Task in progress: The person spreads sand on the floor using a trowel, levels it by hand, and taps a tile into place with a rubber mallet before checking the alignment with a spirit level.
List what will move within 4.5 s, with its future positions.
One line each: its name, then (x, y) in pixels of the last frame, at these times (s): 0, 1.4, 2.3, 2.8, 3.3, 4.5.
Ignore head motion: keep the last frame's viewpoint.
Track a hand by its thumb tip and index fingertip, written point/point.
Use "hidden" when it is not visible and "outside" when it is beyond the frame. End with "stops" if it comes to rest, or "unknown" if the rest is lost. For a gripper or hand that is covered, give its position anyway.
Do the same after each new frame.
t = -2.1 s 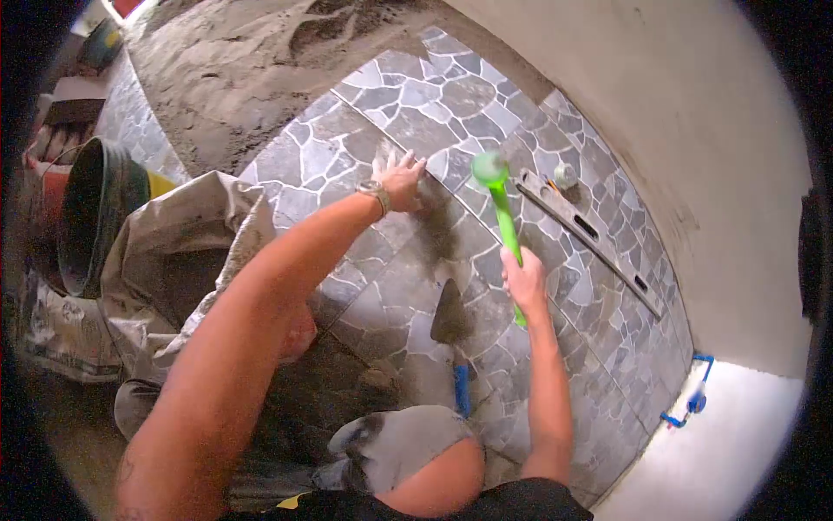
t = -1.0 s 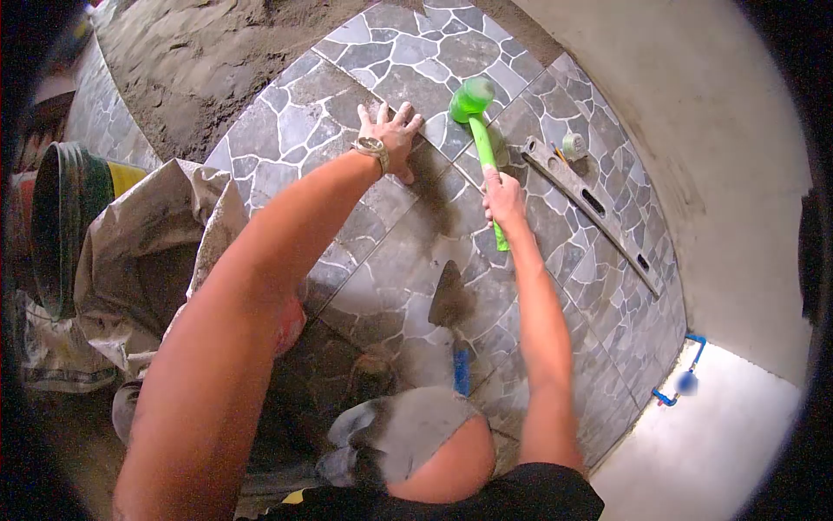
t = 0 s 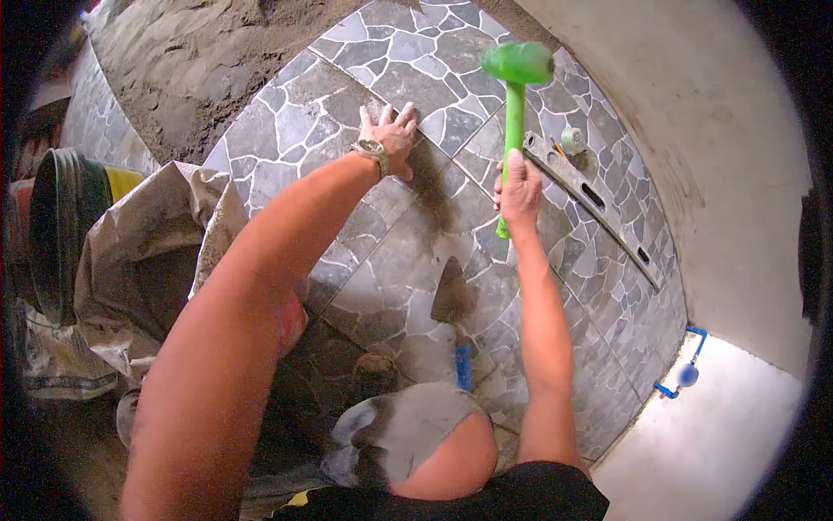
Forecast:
green rubber mallet: (515, 115) (479, 151) (429, 73) (457, 81) (485, 142) (349, 202)
left hand: (403, 178)/(418, 118) (404, 180)/(427, 127) (405, 179)/(425, 124) (404, 178)/(421, 125) (404, 177)/(420, 125) (214, 446)/(201, 444)
right hand: (509, 154)/(496, 174) (491, 173)/(490, 194) (439, 106)/(442, 121) (472, 116)/(474, 145) (498, 169)/(497, 188) (356, 251)/(376, 246)

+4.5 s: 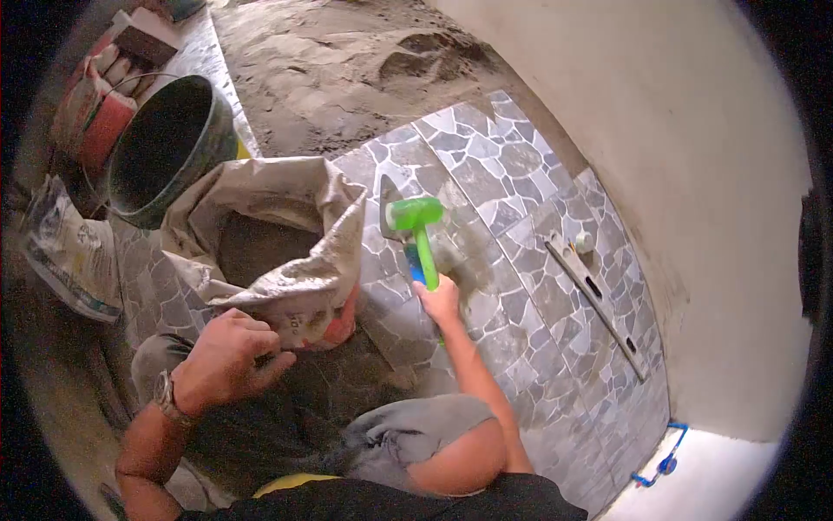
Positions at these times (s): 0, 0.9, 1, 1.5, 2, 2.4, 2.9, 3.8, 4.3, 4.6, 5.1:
green rubber mallet: (423, 245) (442, 223) stops
right hand: (417, 282)/(431, 284) outside outside (157, 470)/(202, 467) (31, 274)/(47, 288) unknown

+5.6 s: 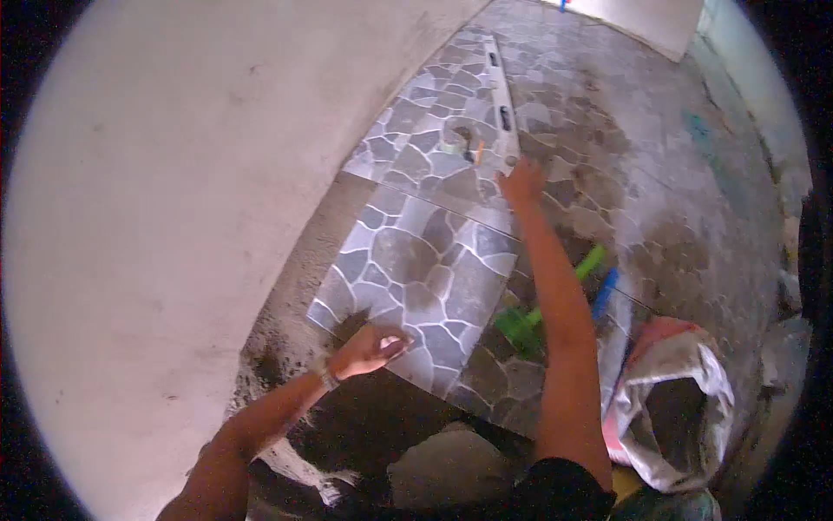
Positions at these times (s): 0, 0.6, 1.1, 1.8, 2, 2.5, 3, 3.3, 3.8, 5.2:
silver spirit level: (501, 98) (406, 171) (373, 182) (378, 189) (379, 187) (376, 186) (378, 184) (399, 181) (470, 292) (443, 359)
left hand: (406, 345)/(410, 339) (374, 233)/(374, 226) (354, 251)/(340, 234) (378, 216)/(381, 181) (377, 213)/(383, 179) (325, 319)/(308, 290) (327, 305)/(315, 297) (362, 330)/(358, 324) (355, 323)/(359, 311) (343, 314)/(321, 293)
right hand: (499, 177)/(519, 164) (337, 313)/(350, 296) (374, 477)/(372, 471) (388, 480)/(383, 480) (389, 478)/(383, 478) (389, 473)/(386, 473) (395, 471)/(393, 472) (415, 358)/(423, 337) (510, 411)/(521, 382) (522, 433)/(521, 411)

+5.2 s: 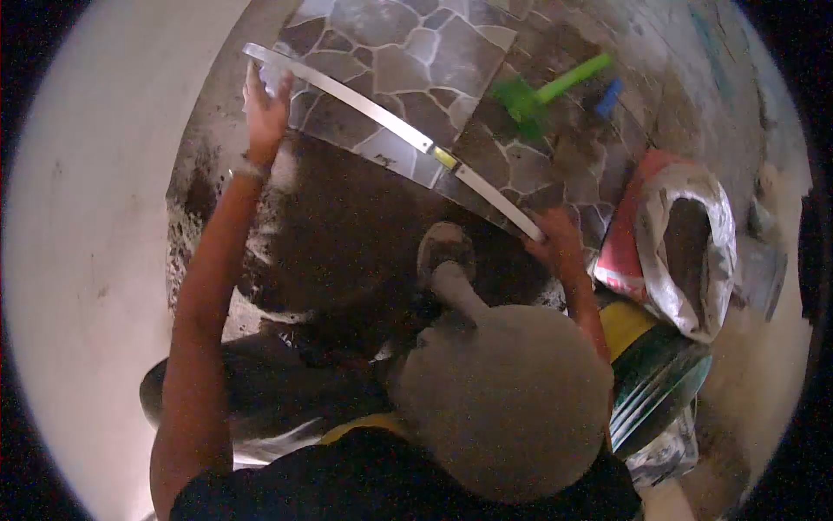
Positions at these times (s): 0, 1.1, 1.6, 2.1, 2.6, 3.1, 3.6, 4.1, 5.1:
silver spirit level: (423, 143) (416, 163) (430, 172) (435, 146) outside (398, 174) (422, 168) (418, 163) (428, 172)
left hand: (296, 78)/(265, 60) (244, 87)/(246, 92) (240, 85)/(244, 90) (225, 61)/(241, 54) (294, 104)/(294, 33) (272, 149)/(281, 126) (314, 124)/(322, 96) (243, 83)/(239, 78) (245, 87)/(245, 89)
right hand: (529, 238)/(528, 208) (535, 241)/(540, 217) (532, 244)/(537, 221) (531, 238)/(541, 219) (487, 127)/(498, 56) (474, 215)/(483, 190) (505, 225)/(515, 200) (527, 234)/(536, 216) (532, 243)/(540, 222)

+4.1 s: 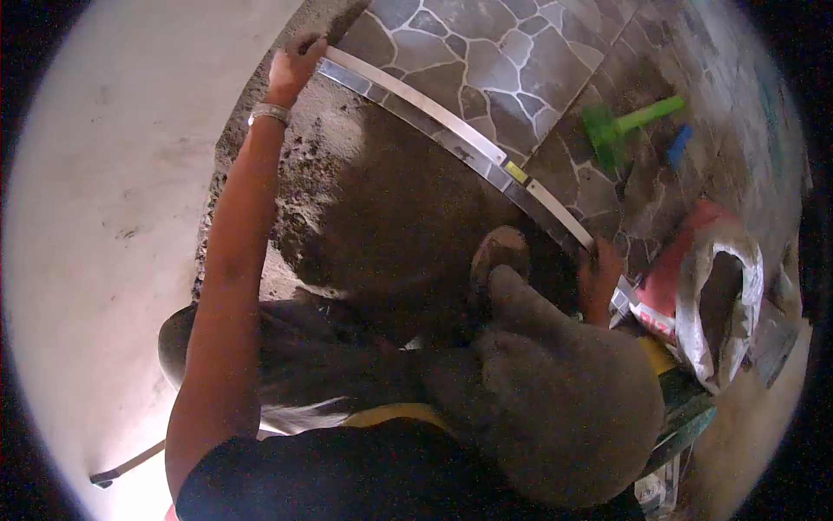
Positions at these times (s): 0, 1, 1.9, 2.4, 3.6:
silver spirit level: (498, 163) (504, 173) (504, 174) (503, 175) outside
left hand: (325, 43)/(319, 38) (325, 48)/(323, 50) (326, 51)/(322, 55) (326, 48)/(321, 58) unknown
right hand: (582, 254)/(595, 238) (584, 264)/(596, 245) (582, 263)/(596, 244) (586, 263)/(595, 246) (571, 52)/(604, 45)

